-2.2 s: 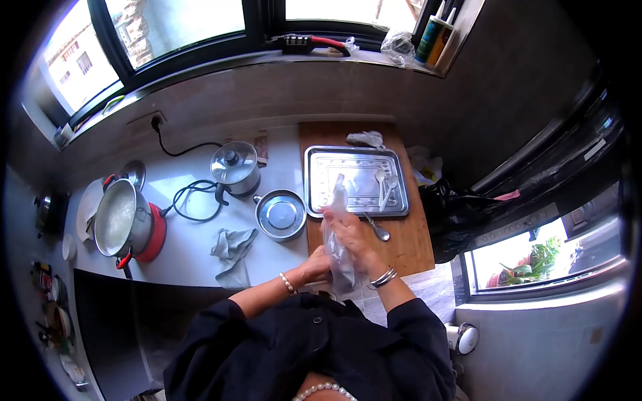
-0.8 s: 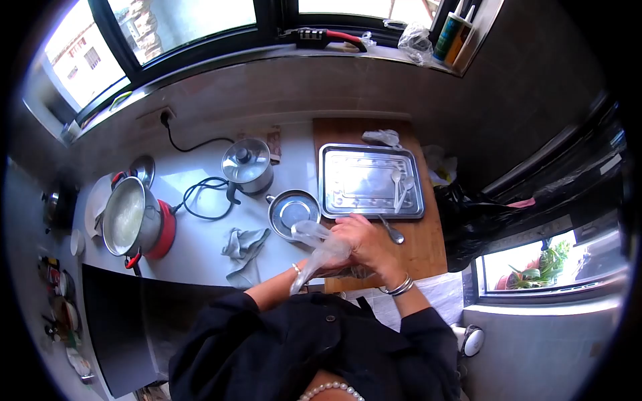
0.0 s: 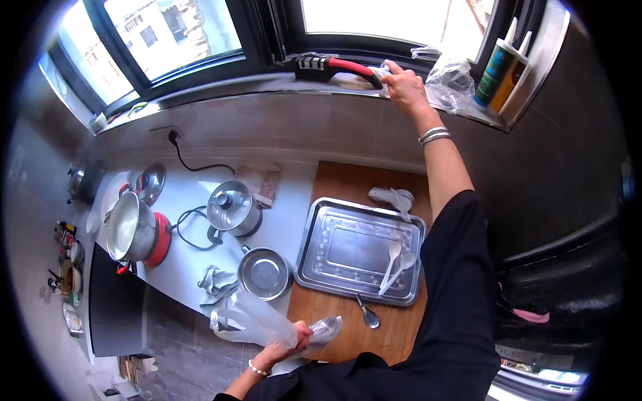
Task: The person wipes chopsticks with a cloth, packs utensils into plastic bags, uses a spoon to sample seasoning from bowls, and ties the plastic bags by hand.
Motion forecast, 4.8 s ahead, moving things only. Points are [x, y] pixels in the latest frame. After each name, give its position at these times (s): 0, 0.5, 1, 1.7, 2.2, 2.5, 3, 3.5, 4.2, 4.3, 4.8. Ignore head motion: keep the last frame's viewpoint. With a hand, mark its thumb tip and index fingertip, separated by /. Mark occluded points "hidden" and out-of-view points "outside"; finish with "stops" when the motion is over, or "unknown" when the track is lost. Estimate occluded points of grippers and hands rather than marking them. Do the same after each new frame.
clear plastic bag of utensils: [276, 329] [278, 324] [281, 327] [282, 340] [296, 344] [307, 364] [296, 366] [270, 375] [300, 367] [293, 365] [302, 349]
small crumpled plastic wad: [381, 72] [406, 56] [425, 119] [409, 300] [376, 335] stops
left hand: [301, 336]/[311, 334] [300, 331]/[309, 332] [305, 335]/[312, 334] [309, 348]/[313, 349] [319, 351]/[320, 349] [318, 364]/[322, 358] [293, 374]/[300, 363] [287, 381]/[295, 364] [290, 366]/[295, 346] [290, 367]/[298, 348] [298, 354]/[308, 346]
right hand: [390, 83]/[386, 80] [427, 68]/[417, 62] [435, 128]/[430, 122] [424, 316]/[427, 306] [399, 359]/[405, 347] [312, 380]/[321, 357] [297, 387]/[291, 384] [259, 391]/[258, 377] [274, 370]/[270, 363] [273, 353]/[277, 351] [301, 307]/[305, 321]

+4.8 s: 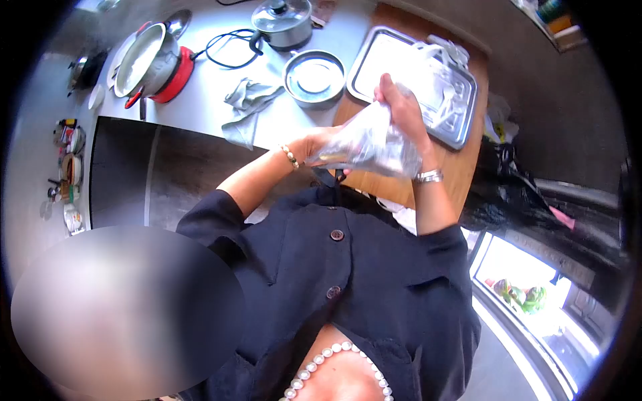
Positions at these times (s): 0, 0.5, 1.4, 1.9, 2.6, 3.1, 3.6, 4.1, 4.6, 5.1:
clear plastic bag of utensils: [369, 143] [361, 152] [344, 149] [339, 158] [326, 118] [317, 159] [342, 132] [351, 112] [373, 123] [366, 110]
left hand: [362, 152]/[368, 151] [356, 166]/[376, 152] [328, 139]/[345, 152] [328, 145]/[344, 147] [327, 120]/[319, 100] [321, 135]/[324, 114] [314, 99]/[315, 101] [313, 90]/[328, 89] [313, 104]/[326, 91] [365, 123]/[365, 106]
right hand: [386, 77]/[381, 103] [368, 86]/[370, 97] [354, 174]/[353, 167] [360, 152]/[359, 145] [339, 126]/[340, 119] [311, 147]/[314, 144] [340, 112]/[339, 107] [341, 141]/[347, 115] [385, 132]/[378, 119] [390, 122]/[394, 118]

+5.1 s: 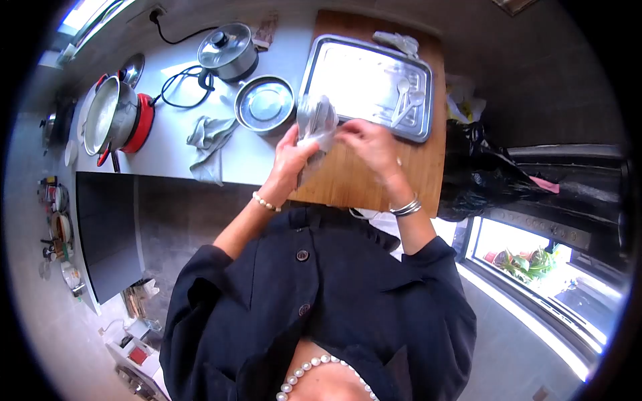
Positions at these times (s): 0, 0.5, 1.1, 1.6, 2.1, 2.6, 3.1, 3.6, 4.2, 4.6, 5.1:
clear plastic bag of utensils: [316, 128] [304, 134] [305, 136] [308, 130] [305, 130] [302, 130] [322, 174] [302, 172] [304, 164] [328, 155] [320, 146]
pair of white plastic spoons: [406, 101] [400, 87] [370, 108] [363, 131] [355, 156] stops
left hand: [316, 142]/[315, 124] [304, 146]/[304, 130] [301, 142]/[306, 130] [314, 151]/[299, 133] [283, 180]/[276, 164] [311, 150]/[293, 128] [302, 170]/[309, 152] [302, 193]/[309, 189] [290, 164]/[299, 156] [313, 162]/[318, 148] [314, 134]/[320, 136]
right hand: [342, 135]/[346, 129] [397, 95]/[407, 90] [372, 122]/[370, 106] [322, 150]/[325, 123] [348, 106]/[346, 94] [347, 133]/[325, 98] [341, 186]/[344, 175] [324, 189]/[313, 182] [314, 173]/[311, 172] [343, 136]/[334, 136] [323, 146]/[324, 129]

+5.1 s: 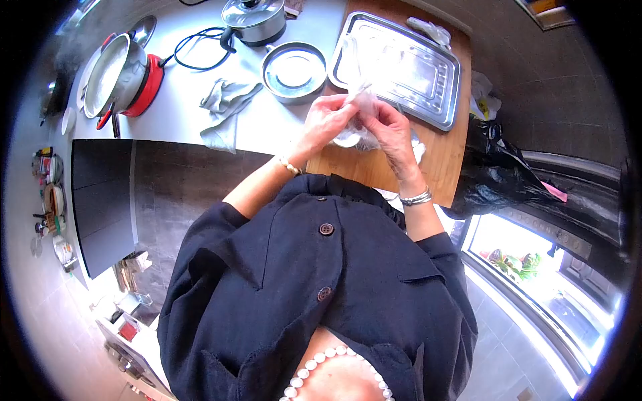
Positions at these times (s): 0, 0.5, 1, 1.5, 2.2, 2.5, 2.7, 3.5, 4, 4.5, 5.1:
clear plastic bag of utensils: [358, 120] [350, 121] [352, 130] [354, 134] [347, 132] [337, 138] [332, 140] [345, 133] [358, 131] [359, 133] [349, 128]
left hand: [356, 107]/[360, 110] [339, 88]/[355, 82] [326, 95]/[333, 94] [345, 114]/[358, 111] [337, 106]/[343, 112] [347, 106]/[349, 117] [348, 110]/[350, 115] [348, 100]/[353, 102] [354, 103]/[361, 106] [359, 101]/[364, 106] [351, 86]/[356, 84]
right hand: [362, 121]/[362, 104] [372, 110]/[372, 95] [346, 124]/[352, 90] [367, 100]/[359, 101] [347, 126]/[361, 97] [350, 129]/[337, 98] [350, 117]/[348, 105] [350, 124]/[349, 110] [374, 98]/[365, 100] [370, 118]/[366, 111] [374, 127]/[372, 106]

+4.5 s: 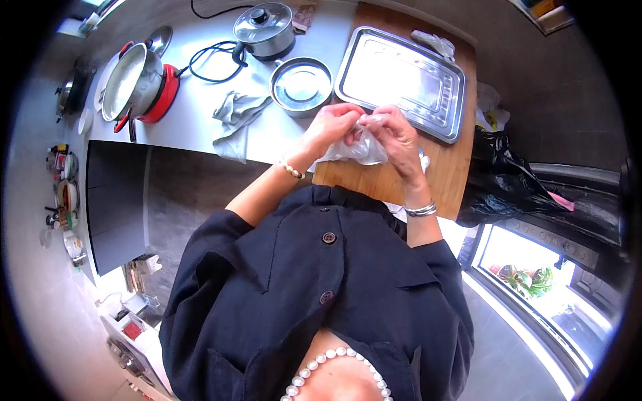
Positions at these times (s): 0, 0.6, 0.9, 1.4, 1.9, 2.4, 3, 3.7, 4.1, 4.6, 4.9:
clear plastic bag of utensils: [359, 144] [350, 140] [352, 136] [337, 137] [335, 157] [323, 152] [348, 141] [410, 246] [472, 328] [501, 324] [524, 311]
left hand: [360, 114]/[365, 119] [352, 99]/[358, 97] [346, 119]/[357, 95] [307, 119]/[314, 118] [326, 175]/[336, 167] [335, 176]/[342, 169] [319, 148]/[321, 145] [428, 219]/[420, 221] [486, 320]/[483, 322] [510, 319]/[510, 319] [533, 309]/[534, 310]
right hand: [368, 130]/[365, 123] [372, 138]/[371, 118] [382, 128]/[378, 113] [385, 125]/[377, 117] [345, 133]/[340, 128] [331, 123]/[328, 119] [363, 126]/[354, 123] [435, 258]/[431, 250] [487, 323]/[496, 318] [511, 324]/[512, 319] [526, 312]/[528, 308]

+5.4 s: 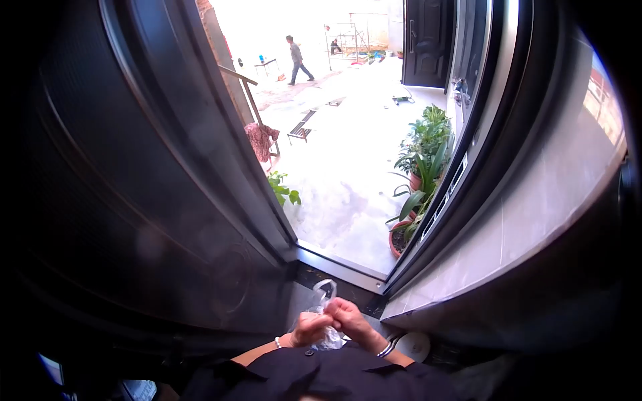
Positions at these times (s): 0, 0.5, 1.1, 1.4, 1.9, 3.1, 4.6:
clear plastic bag of utensils: [325, 329] [336, 318] [310, 322] [307, 317] [300, 315] [281, 325] outside
left hand: [327, 327]/[330, 326] [332, 304]/[335, 301] [305, 296]/[308, 300] [297, 275]/[305, 286] [281, 288]/[287, 279] [286, 321]/[287, 303] outside
right hand: [331, 304]/[327, 313] [320, 303]/[314, 303] [300, 312]/[300, 318] [299, 310]/[298, 313] [295, 297]/[295, 304] [286, 316]/[288, 313] outside/[261, 400]

